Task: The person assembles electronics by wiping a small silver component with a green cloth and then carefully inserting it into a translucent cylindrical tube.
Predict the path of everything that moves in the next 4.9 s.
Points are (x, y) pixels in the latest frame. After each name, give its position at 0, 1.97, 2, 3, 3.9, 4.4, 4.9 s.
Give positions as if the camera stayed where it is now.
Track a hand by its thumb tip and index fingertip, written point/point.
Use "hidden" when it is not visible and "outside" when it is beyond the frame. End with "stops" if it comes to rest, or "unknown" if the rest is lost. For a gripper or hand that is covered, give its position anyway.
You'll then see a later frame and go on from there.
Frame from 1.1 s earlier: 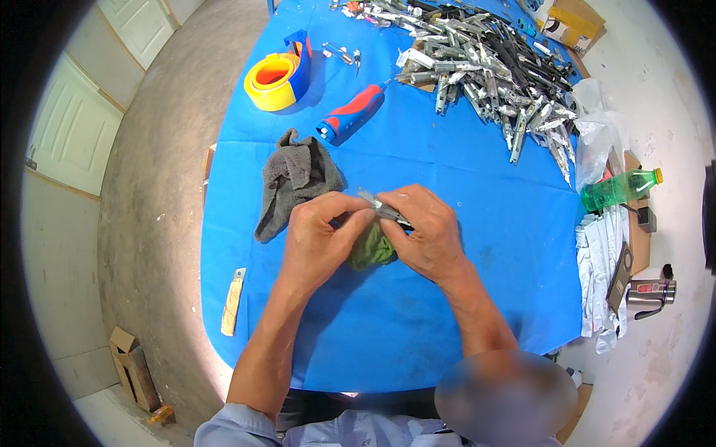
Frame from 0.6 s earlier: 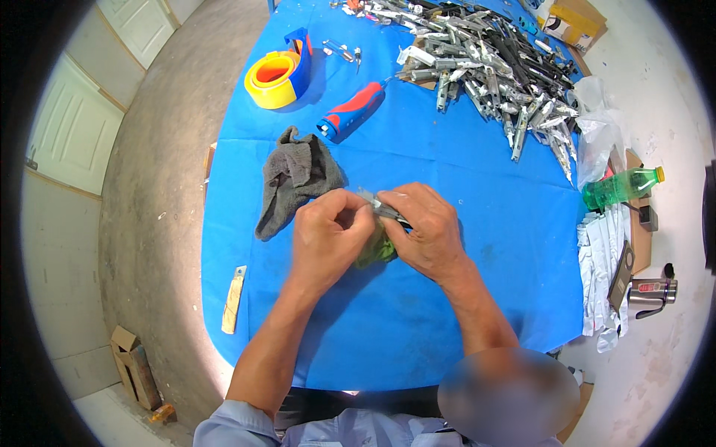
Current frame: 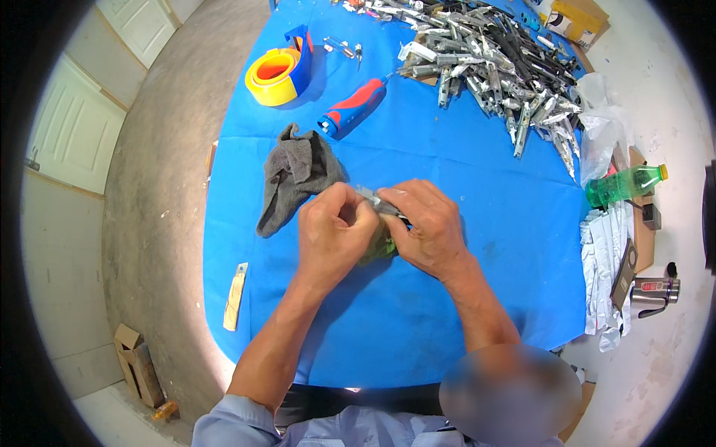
small silver metal component: (384, 206) (385, 206) (385, 206) (399, 196) (389, 198) (410, 185) (431, 178)
left hand: (361, 201)/(358, 208) (366, 199)/(365, 202) (366, 198)/(364, 202) (370, 200)/(369, 199) (368, 202)/(363, 204) (362, 198)/(359, 203) (349, 194)/(346, 199)
right hand: (389, 213)/(383, 194) (387, 211)/(384, 195) (387, 211)/(384, 195) (387, 203)/(391, 181) (385, 203)/(386, 181) (401, 189)/(408, 167) (423, 187)/(426, 165)

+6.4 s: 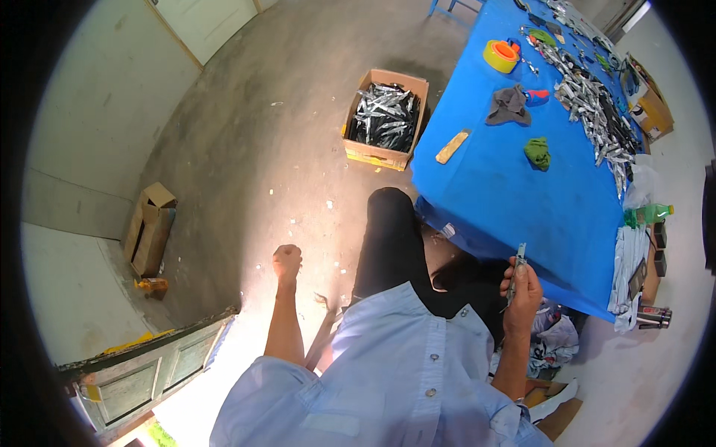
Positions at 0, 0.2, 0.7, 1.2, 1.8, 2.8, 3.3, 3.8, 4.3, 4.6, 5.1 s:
small silver metal component: (517, 273) (518, 270) (505, 266) (493, 266) (490, 255) (491, 255) (491, 257) (491, 257) (493, 254) (499, 272) (509, 270)
left hand: (294, 248)/(294, 248) (289, 265)/(293, 274) (292, 237)/(294, 252) (455, 270)/(452, 257) (481, 277)/(478, 281) (482, 279)/(485, 274) (483, 282)/(487, 269) (481, 282)/(484, 270) (487, 278)/(489, 271) (487, 276)/(486, 284) (490, 267)/(490, 263)
right hand: (521, 266)/(510, 259) (526, 262)/(514, 254) (517, 255)/(504, 247) (496, 261)/(487, 256) (497, 255)/(485, 251) (495, 257)/(483, 251) (495, 259)/(483, 251) (494, 258)/(484, 253) (495, 255)/(482, 248) (516, 265)/(503, 258) (529, 271)/(518, 266)

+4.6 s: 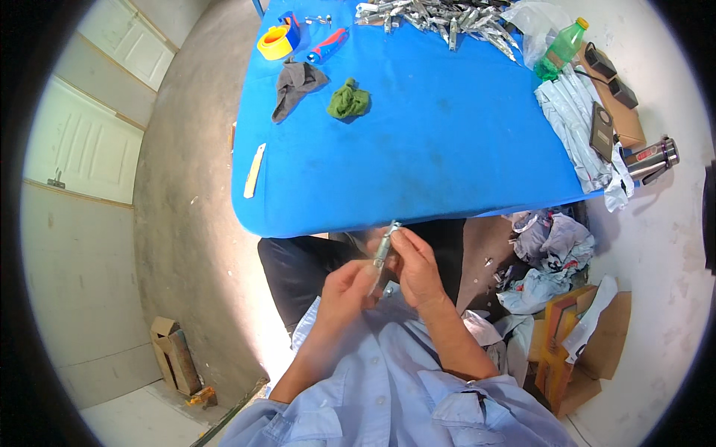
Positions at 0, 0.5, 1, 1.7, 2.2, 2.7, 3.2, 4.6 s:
small silver metal component: (384, 249) (392, 241) (406, 218) (423, 184) (413, 192) (420, 203) (442, 170) (415, 197)
green cloth: (349, 101) (349, 101) (349, 101) (349, 101) (349, 101) (349, 101) (349, 101) (382, 175)
left hand: (368, 264)/(380, 269) (359, 256)/(360, 249) (370, 223)/(371, 220) (391, 212)/(391, 212) (400, 229)/(399, 224) (273, 194)/(270, 192) (339, 128)/(326, 111) (370, 196)/(365, 189)
right hand: (397, 231)/(381, 232) (420, 227)/(409, 227) (441, 214)/(429, 211) (443, 179)/(436, 167) (407, 209)/(410, 193) (411, 229)/(417, 206) (440, 192)/(445, 174) (424, 218)/(416, 209)

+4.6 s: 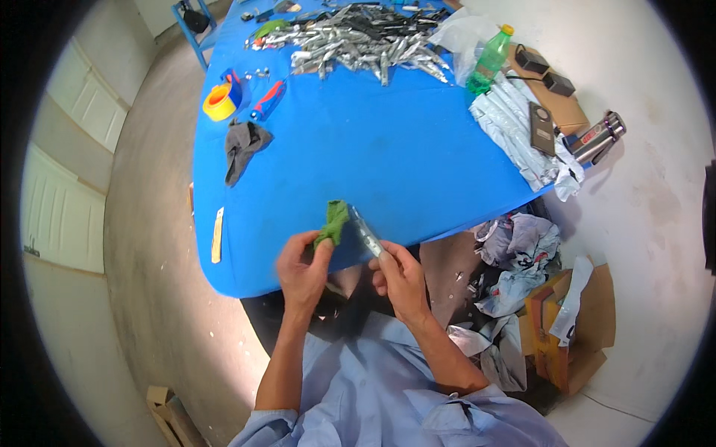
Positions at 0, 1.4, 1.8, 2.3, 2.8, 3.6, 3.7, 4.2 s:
small silver metal component: (368, 236) hidden (364, 247) (347, 228) (352, 244) (339, 238) (340, 237) (345, 247)
green cloth: (333, 222) (356, 230) (352, 217) (354, 243) (351, 237) (342, 243) (342, 241) (322, 234)
left hand: (327, 243)/(321, 237) (370, 257)/(366, 247) (352, 226)/(346, 221) (366, 263)/(361, 255) (352, 239)/(344, 234) (343, 255)/(342, 247) (345, 250)/(344, 242) (317, 228)/(311, 224)
right hand: (381, 253)/(372, 246) (372, 266)/(366, 275) (369, 267)/(364, 277) (366, 274)/(365, 276) (365, 273)/(368, 274) (351, 266)/(357, 252) stops

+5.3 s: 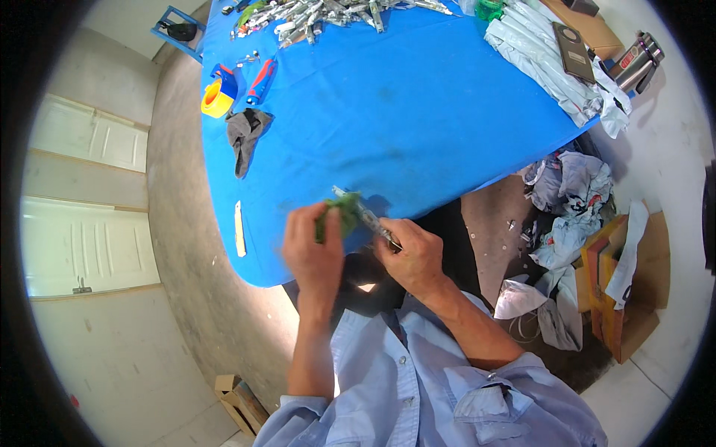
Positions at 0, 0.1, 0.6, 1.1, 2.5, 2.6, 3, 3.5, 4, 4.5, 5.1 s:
small silver metal component: (370, 220) (359, 210) (369, 219) (370, 218) (381, 218) (381, 214) (349, 163) (387, 176) (381, 148) (400, 165) (379, 149)
green cloth: (339, 217) (363, 212) (327, 196) (362, 210) (346, 197) (344, 196) (376, 156) (351, 158) (412, 155) (366, 132) (387, 152)
left hand: (335, 212)/(328, 208) (368, 221)/(362, 216) (313, 185)/(306, 184) (363, 217)/(357, 212) (345, 194)/(337, 191) (344, 192)/(336, 189) (387, 172)/(379, 163) (355, 168)/(347, 162) (410, 164)/(405, 154) (366, 140)/(359, 135) (402, 176)/(400, 162)
right hand: (377, 236)/(381, 225) (378, 240)/(382, 228) (380, 234)/(383, 221) (380, 237)/(385, 224) (385, 229)/(388, 213) (385, 224)/(387, 208) (393, 179)/(391, 160) (394, 183)/(398, 174) (412, 169)/(419, 160) (402, 176)/(410, 167) (406, 177)/(411, 166)

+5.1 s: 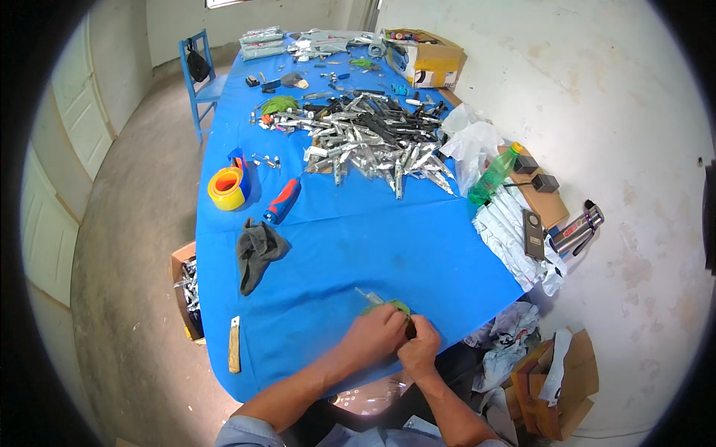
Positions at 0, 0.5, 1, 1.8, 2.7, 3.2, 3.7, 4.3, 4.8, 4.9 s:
small silver metal component: (377, 301) (393, 316) (397, 319) (389, 313) (386, 311) (392, 316) (397, 319) (389, 314) (375, 299) (397, 322)
green cloth: (393, 308) (377, 288) (398, 304) (372, 289) (359, 282) (383, 294) (393, 300) (373, 286) (386, 306) (395, 306)
left hand: (401, 329)/(403, 319) (378, 295)/(374, 290) (392, 312)/(391, 304) (376, 293)/(372, 286) (365, 283)/(360, 277) (379, 303)/(378, 297) (387, 309)/(387, 301) (371, 293)/(369, 287) (397, 323)/(396, 316) (389, 315)/(388, 308)

